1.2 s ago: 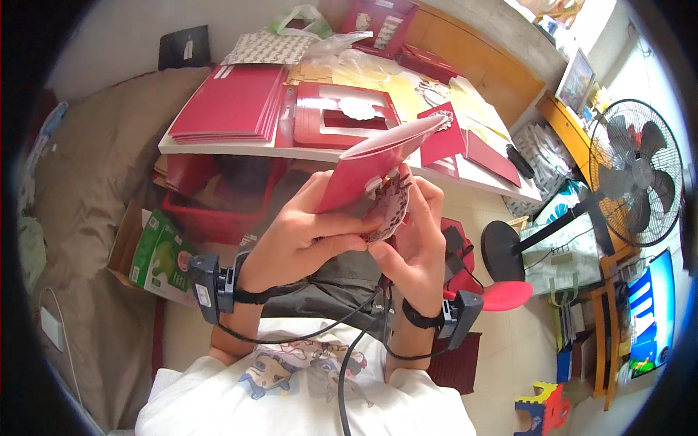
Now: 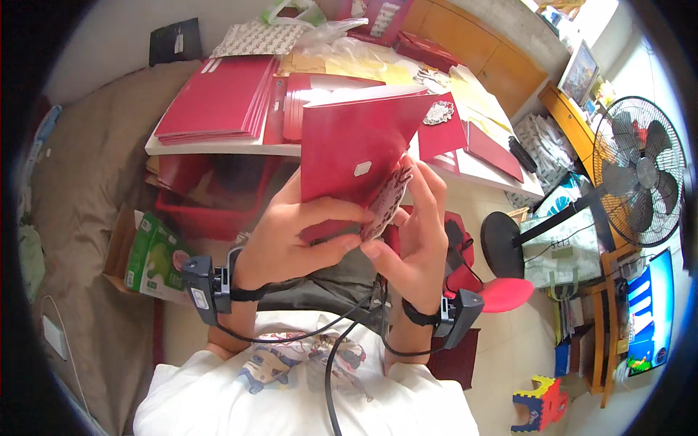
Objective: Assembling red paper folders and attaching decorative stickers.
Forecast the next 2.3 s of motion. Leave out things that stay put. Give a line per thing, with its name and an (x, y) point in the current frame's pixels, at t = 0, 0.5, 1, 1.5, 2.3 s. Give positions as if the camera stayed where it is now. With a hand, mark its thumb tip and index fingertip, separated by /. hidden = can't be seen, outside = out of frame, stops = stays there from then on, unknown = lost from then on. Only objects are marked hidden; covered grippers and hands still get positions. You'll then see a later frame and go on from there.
red paper folder: (351, 158) (359, 162) (355, 169) (351, 181) (325, 159)
ornate oval decorative sticker: (387, 203) (387, 205) (384, 211) (389, 215) (371, 229)
left hand: (347, 245)/(361, 216) (344, 249)/(362, 223) (338, 254)/(359, 229) (338, 256)/(363, 231) (348, 280)/(352, 208)
right hand: (357, 244)/(409, 155) (359, 245)/(409, 160) (356, 251)/(405, 165) (359, 257)/(410, 168) (352, 272)/(395, 176)

